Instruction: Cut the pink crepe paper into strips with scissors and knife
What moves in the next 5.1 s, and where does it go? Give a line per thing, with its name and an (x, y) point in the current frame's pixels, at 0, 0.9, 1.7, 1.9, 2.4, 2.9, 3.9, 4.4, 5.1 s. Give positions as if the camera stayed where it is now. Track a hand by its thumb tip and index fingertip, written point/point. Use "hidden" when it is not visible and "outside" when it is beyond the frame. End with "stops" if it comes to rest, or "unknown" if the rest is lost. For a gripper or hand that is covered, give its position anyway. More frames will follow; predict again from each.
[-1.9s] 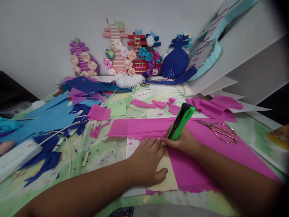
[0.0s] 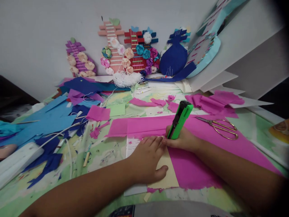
green and black utility knife: (180, 120) (183, 121) (179, 123) (180, 121) (179, 126) (183, 124) stops
right hand: (163, 142)/(169, 140) (162, 143)/(170, 137) (163, 146)/(171, 143) (164, 146)/(170, 142) (163, 151)/(169, 146) (163, 146)/(169, 141) (164, 145)/(171, 145) (164, 148)/(172, 146) (164, 148)/(171, 146)

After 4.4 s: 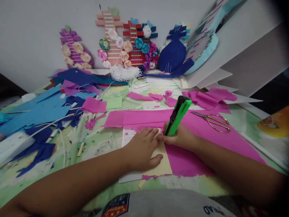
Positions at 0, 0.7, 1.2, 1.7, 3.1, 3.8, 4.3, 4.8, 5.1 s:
green and black utility knife: (177, 116) (178, 114) (178, 115) (175, 120) (173, 121) (178, 119) (177, 118) (175, 116) (174, 121)
right hand: (160, 138)/(168, 136) (160, 138)/(167, 137) (160, 138)/(166, 138) (160, 142)/(163, 140) (159, 143)/(162, 141) (161, 144)/(164, 142) (161, 141)/(161, 139) (161, 141)/(162, 139) (159, 143)/(165, 143)

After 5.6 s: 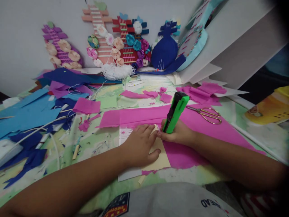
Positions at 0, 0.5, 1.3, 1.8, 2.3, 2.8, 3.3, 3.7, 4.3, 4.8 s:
green and black utility knife: (175, 113) (181, 115) (181, 118) (185, 114) (183, 121) (180, 121) (187, 121) (181, 119) (185, 128) (185, 124)
right hand: (158, 134)/(166, 134) (162, 136)/(167, 137) (160, 139)/(168, 139) (163, 135)/(169, 137) (162, 145)/(168, 142) (160, 145)/(168, 143) (163, 146)/(168, 139) (163, 148)/(168, 144) (162, 151)/(171, 150) (162, 149)/(170, 146)

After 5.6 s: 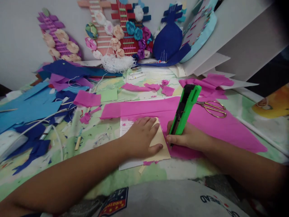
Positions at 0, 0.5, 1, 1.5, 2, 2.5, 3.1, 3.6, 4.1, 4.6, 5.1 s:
green and black utility knife: (185, 110) (191, 111) (192, 111) (189, 111) (193, 115) (194, 121) (197, 118) (191, 107) (188, 111) (200, 112) (192, 111)
right hand: (165, 139)/(171, 138) (165, 141)/(172, 139) (165, 139)/(172, 138) (164, 139)/(171, 139) (164, 142)/(174, 141) (163, 148)/(173, 146) (164, 147)/(173, 142) (167, 135)/(173, 135) (167, 143)/(173, 139) (169, 149)/(174, 140) (169, 148)/(174, 142)

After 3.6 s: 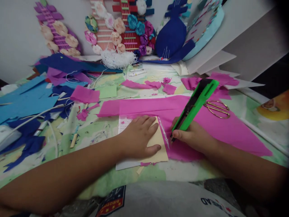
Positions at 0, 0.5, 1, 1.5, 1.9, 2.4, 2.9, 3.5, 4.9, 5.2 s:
green and black utility knife: (195, 105) (191, 110) (205, 111) (195, 110) (204, 111) (208, 119) (202, 110) (204, 112) (193, 114) (202, 116)
left hand: (160, 147)/(159, 125) (160, 147)/(158, 124) (157, 147)/(161, 127) (162, 155)/(162, 131) stops
right hand: (168, 135)/(173, 134) (168, 143)/(173, 139) (169, 149)/(175, 141) (169, 148)/(174, 142) (171, 149)/(174, 140) (166, 155)/(174, 145) (167, 143)/(176, 138) (167, 153)/(173, 145) (164, 151)/(172, 144) (165, 155)/(170, 146)

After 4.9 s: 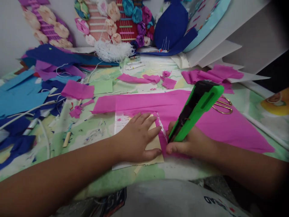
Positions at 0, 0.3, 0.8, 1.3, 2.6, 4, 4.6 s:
green and black utility knife: (195, 110) (205, 112) (204, 109) (204, 108) (197, 107) (209, 95) (216, 92)
pale yellow paper square: (149, 140) (149, 140) (149, 140) (149, 140) (149, 140) (143, 144) (142, 146)
left hand: (160, 153)/(161, 128) (161, 154)/(161, 128) (159, 153)/(161, 128) (160, 152)/(161, 128) (160, 153)/(162, 129) (159, 160)/(166, 151) (156, 164)/(166, 150)
right hand: (163, 150)/(172, 142) (164, 155)/(169, 144) (163, 147)/(172, 140) (164, 145)/(173, 141) (162, 147)/(166, 141) (185, 121)/(181, 122) (178, 111)/(181, 116)

